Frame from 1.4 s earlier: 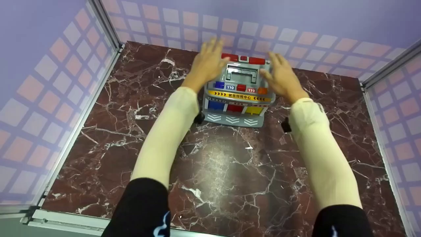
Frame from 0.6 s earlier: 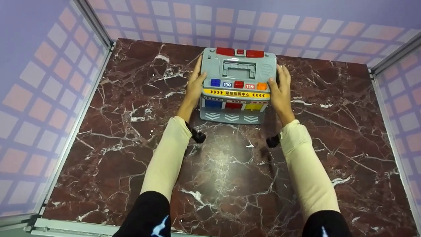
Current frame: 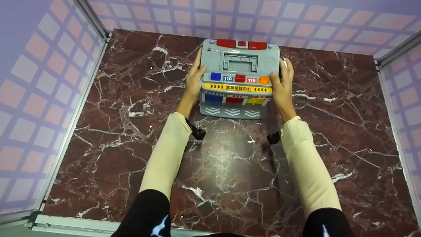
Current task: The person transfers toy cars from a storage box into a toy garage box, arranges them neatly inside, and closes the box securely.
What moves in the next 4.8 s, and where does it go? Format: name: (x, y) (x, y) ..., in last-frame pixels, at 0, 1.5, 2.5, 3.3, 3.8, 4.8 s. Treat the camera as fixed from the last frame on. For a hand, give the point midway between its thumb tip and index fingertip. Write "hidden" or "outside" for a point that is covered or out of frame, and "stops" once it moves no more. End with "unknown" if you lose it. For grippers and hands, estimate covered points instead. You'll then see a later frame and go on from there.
right hand: (273, 64) (272, 63) (271, 64) (249, 63) (217, 80) (233, 81)

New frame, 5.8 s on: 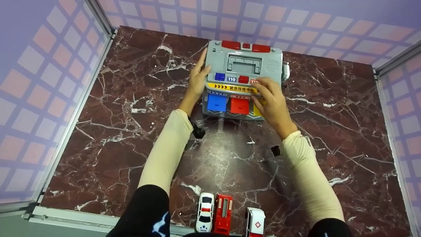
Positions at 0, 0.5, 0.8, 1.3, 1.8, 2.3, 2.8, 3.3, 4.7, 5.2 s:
left hand: (205, 55) (204, 56) (204, 68) (215, 84) (211, 80) (209, 81) (206, 80) (206, 79) (212, 65) (212, 65)
right hand: (250, 87) (256, 91) (265, 98) (261, 89) (259, 86) (251, 83) (243, 83) (249, 85) (267, 81) (267, 81)

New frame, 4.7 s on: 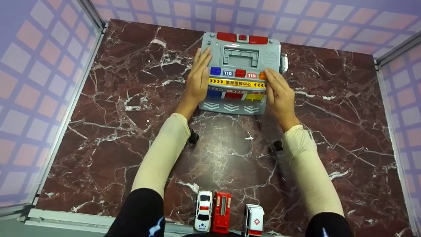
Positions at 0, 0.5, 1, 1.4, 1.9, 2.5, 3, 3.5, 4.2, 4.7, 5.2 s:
white toy ambulance: (254, 221) (254, 221) (254, 221) (253, 211) (251, 199) (249, 187) (250, 183) (250, 183) (252, 174) (255, 148) (255, 127)
red toy fire truck: (222, 211) (222, 211) (222, 211) (222, 211) (221, 208) (223, 171) stops
white toy police car: (204, 211) (204, 211) (204, 211) (204, 211) (204, 210) (207, 178) stops
right hand: (265, 74) (265, 74) (258, 152) (224, 218) (210, 222) (213, 183) (229, 162) (250, 176) (251, 167) (257, 141) (257, 120)

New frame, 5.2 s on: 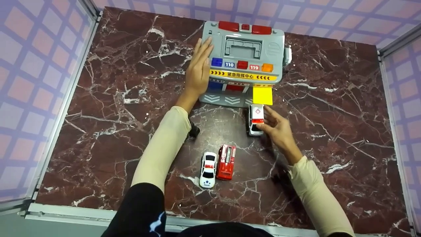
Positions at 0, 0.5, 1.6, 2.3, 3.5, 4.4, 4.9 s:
white toy ambulance: (257, 120) (256, 112) (254, 108) (253, 105) (252, 100) (251, 97) (251, 96)
right hand: (258, 113) (257, 108) (255, 102) (257, 98) (258, 98) (261, 95) (261, 95)

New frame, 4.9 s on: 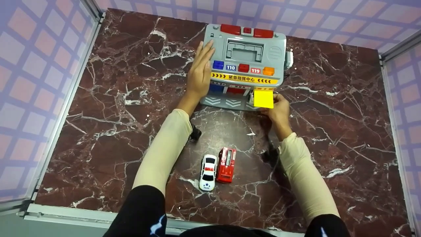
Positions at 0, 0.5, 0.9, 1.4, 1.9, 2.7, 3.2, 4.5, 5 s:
right hand: (262, 98) (263, 97) (264, 96) (264, 94) (274, 93) (260, 76) (258, 76) (258, 75) (251, 75)

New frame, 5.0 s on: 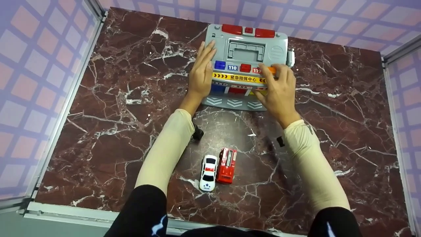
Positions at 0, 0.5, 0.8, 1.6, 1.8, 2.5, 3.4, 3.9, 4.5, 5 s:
red toy fire truck: (227, 165) (227, 165) (227, 165) (227, 165) (227, 165) (227, 165) (227, 165) (229, 163) (240, 137) (240, 123)
right hand: (253, 75) (241, 76) (242, 76) (244, 77) (247, 81) (244, 142) (225, 174) (231, 173) (240, 148) (238, 133)

